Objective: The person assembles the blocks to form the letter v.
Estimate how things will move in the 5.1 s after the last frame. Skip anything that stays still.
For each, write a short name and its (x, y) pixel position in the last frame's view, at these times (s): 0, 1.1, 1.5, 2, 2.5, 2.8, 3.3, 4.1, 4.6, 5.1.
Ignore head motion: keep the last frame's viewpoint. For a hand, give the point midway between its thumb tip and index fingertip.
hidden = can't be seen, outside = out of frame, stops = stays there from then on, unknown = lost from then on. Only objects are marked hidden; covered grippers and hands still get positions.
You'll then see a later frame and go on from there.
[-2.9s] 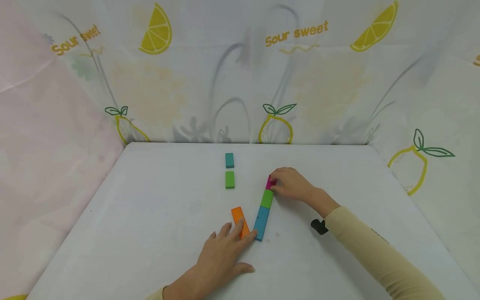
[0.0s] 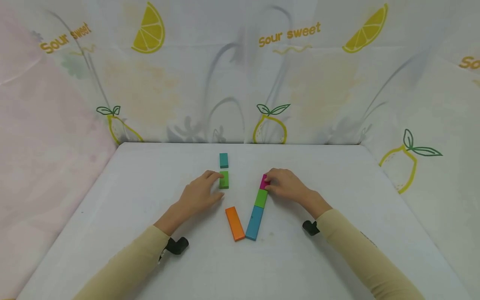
small green block: (224, 179) (225, 179) (224, 185) (224, 191) (226, 197) stops
left hand: (219, 186) (221, 184) (220, 189) (219, 197) (222, 204) (223, 203) (223, 203) (224, 204) (224, 206) (223, 202)

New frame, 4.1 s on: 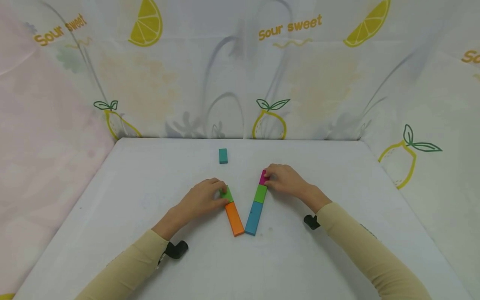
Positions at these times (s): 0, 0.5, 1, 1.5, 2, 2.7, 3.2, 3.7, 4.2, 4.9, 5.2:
left hand: (223, 200) (223, 202) (222, 198) (216, 185) (215, 176) (214, 164) (215, 158) (219, 158) stops

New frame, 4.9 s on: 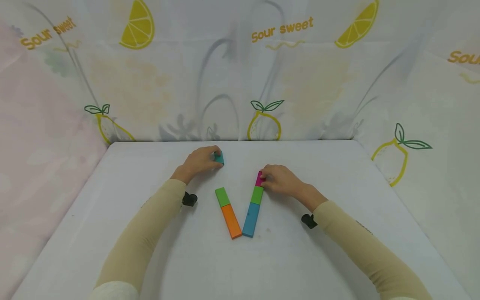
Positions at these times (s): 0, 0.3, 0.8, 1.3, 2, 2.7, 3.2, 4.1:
small teal block: (219, 157) (219, 158) (216, 159) (218, 161) (215, 167) (214, 172) (215, 178) (216, 179)
left hand: (216, 161) (216, 161) (214, 163) (216, 164) (213, 170) (212, 176) (213, 181) (213, 182)

